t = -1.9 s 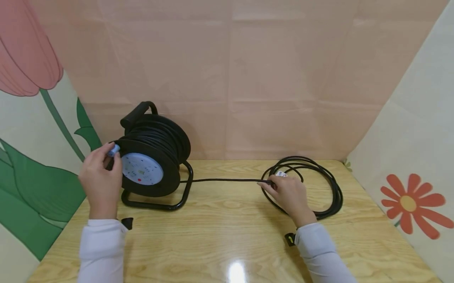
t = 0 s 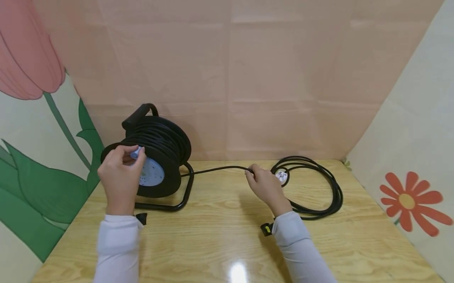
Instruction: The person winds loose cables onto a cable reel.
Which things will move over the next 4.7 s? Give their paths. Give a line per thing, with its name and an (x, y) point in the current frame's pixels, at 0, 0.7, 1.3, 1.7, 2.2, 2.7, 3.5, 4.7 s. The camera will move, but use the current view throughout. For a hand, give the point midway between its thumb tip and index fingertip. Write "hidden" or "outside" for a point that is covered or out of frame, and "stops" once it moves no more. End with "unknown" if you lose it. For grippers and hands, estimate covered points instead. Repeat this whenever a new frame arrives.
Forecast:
left hand: (151, 148) (160, 152) (169, 158) (174, 161) (182, 169) (185, 176) (187, 187) (177, 197)
right hand: (258, 172) (252, 177) (247, 181) (246, 183) (239, 188) (239, 190) (229, 197) (211, 196)

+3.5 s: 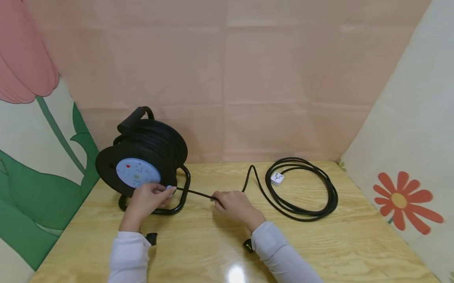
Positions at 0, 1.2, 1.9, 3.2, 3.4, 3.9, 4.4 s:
black cable with white plug: (284, 187) (284, 187) (284, 188) (291, 194) (291, 192) (293, 191) (291, 183)
left hand: (184, 190) (174, 200) (170, 201) stops
right hand: (226, 199) (208, 198) (208, 208) (264, 207) (279, 203) (310, 203) (337, 188)

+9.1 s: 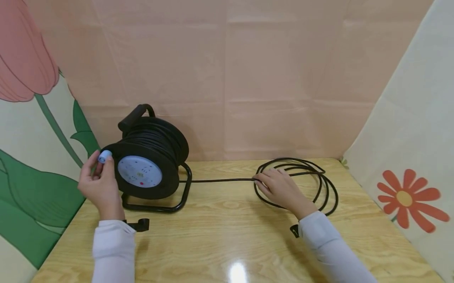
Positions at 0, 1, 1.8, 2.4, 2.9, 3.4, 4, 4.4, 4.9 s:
left hand: (117, 154) (135, 150) (149, 151) (162, 156) (168, 160) (174, 165) (179, 172) (182, 175) (184, 179)
right hand: (266, 182) (249, 183) (235, 184) (226, 191) (221, 193) (216, 192) (209, 193) (206, 194) (203, 194)

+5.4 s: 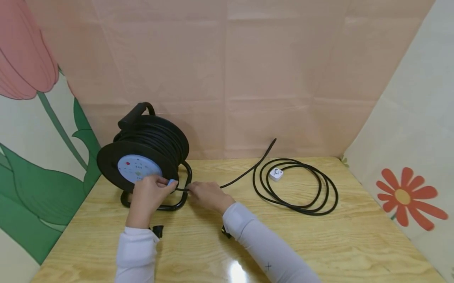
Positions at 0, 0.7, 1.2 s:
right hand: (199, 192) (211, 196) (229, 193)

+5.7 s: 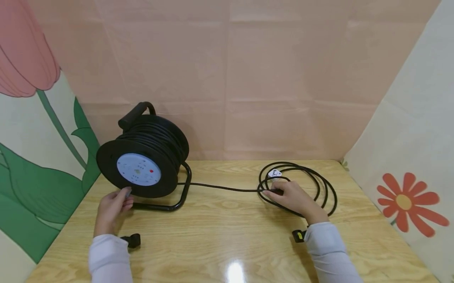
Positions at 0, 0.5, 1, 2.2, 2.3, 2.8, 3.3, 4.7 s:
left hand: (142, 191) (135, 187) (124, 179) (109, 168) (109, 167) (109, 163) (113, 154) (140, 148)
right hand: (282, 195) (278, 196) (273, 196) (259, 196) (257, 197) (252, 198) (241, 197) (219, 185)

